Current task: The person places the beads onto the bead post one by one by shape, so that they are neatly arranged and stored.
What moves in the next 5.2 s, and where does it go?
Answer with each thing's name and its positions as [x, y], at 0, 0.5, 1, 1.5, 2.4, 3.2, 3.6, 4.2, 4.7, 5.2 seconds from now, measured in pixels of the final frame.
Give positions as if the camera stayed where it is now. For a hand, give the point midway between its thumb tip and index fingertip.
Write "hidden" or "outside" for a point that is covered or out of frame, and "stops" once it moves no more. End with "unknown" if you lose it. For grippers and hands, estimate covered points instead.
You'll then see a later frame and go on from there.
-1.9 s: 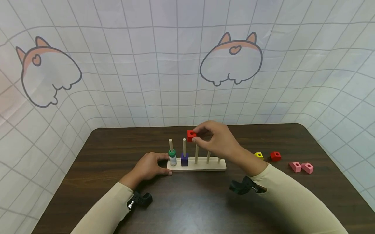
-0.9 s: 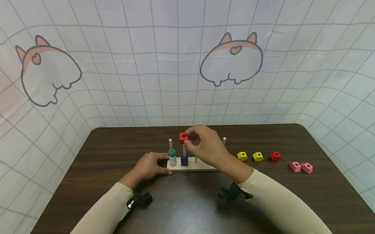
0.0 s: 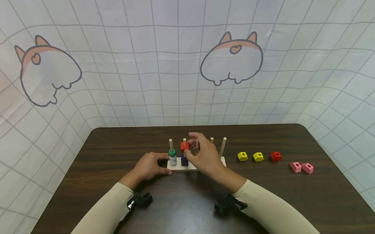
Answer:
red square bead: [184, 147] [184, 153] stops
yellow trapezoid bead: [243, 157] [243, 157] [243, 157] [243, 157] [243, 157] [244, 156] [244, 155] [237, 146] [232, 134] [229, 126]
right hand: [187, 142] [186, 148] [188, 148] [197, 155] [230, 159] [241, 156] [243, 154] [236, 146] [233, 135] [229, 128]

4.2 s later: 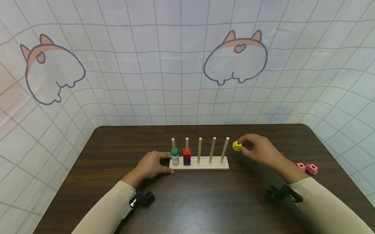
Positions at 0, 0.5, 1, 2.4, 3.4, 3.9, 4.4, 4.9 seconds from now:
yellow trapezoid bead: [237, 146] [233, 133] [229, 126] [205, 132] [200, 138] [198, 141] [199, 143] [198, 152]
right hand: [237, 145] [235, 134] [231, 127] [207, 132] [201, 138] [201, 139] [203, 137] [202, 145]

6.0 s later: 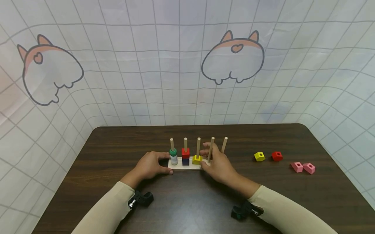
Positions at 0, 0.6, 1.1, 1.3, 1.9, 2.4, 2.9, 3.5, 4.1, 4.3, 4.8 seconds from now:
yellow trapezoid bead: [260, 157] [260, 157] [260, 157] [260, 157] [260, 157] [258, 155] [246, 149] [236, 139] [230, 129] [226, 128] [218, 130]
right hand: [201, 151] [210, 156] [234, 156] [242, 152] [254, 153] [254, 154] [243, 148] [234, 138] [228, 129] [225, 128] [218, 130]

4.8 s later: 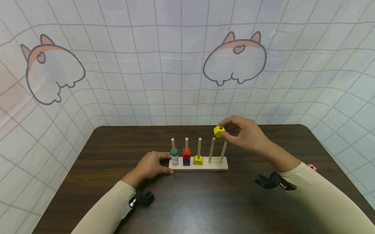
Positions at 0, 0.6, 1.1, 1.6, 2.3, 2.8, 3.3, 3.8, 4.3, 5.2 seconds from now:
yellow trapezoid bead: [219, 131] [209, 135] [203, 137] [200, 139] [199, 144] [200, 146] [199, 155] stops
right hand: [219, 131] [209, 134] [204, 136] [201, 139] [200, 142] [203, 139] [204, 145] [207, 148] [217, 155] [263, 144]

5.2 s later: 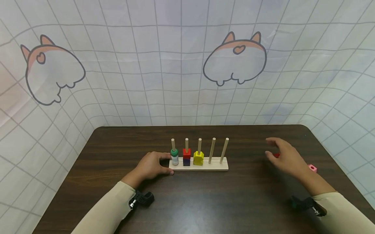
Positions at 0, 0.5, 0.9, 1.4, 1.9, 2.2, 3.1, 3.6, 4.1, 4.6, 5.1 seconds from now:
red trapezoid bead: [277, 156] [277, 156] [278, 156] [270, 155] [252, 151] [243, 144] [229, 130] [217, 133] [207, 133] [201, 136] [199, 142]
right hand: [263, 145] [272, 149] [270, 152] [264, 155] [249, 150] [242, 144] [230, 131] [218, 133] [208, 133] [202, 136] [200, 142]

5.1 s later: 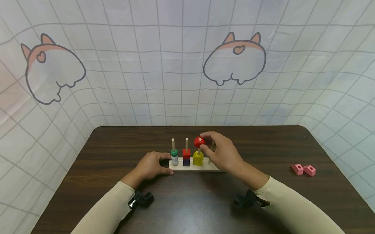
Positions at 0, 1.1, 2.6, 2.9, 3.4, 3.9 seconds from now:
red trapezoid bead: [199, 142] [198, 151] stops
pink bead: [298, 169] [298, 169] hidden hidden [298, 166] [282, 164]
right hand: [200, 142] [203, 143] [268, 155] [284, 158] [289, 162] [275, 161]

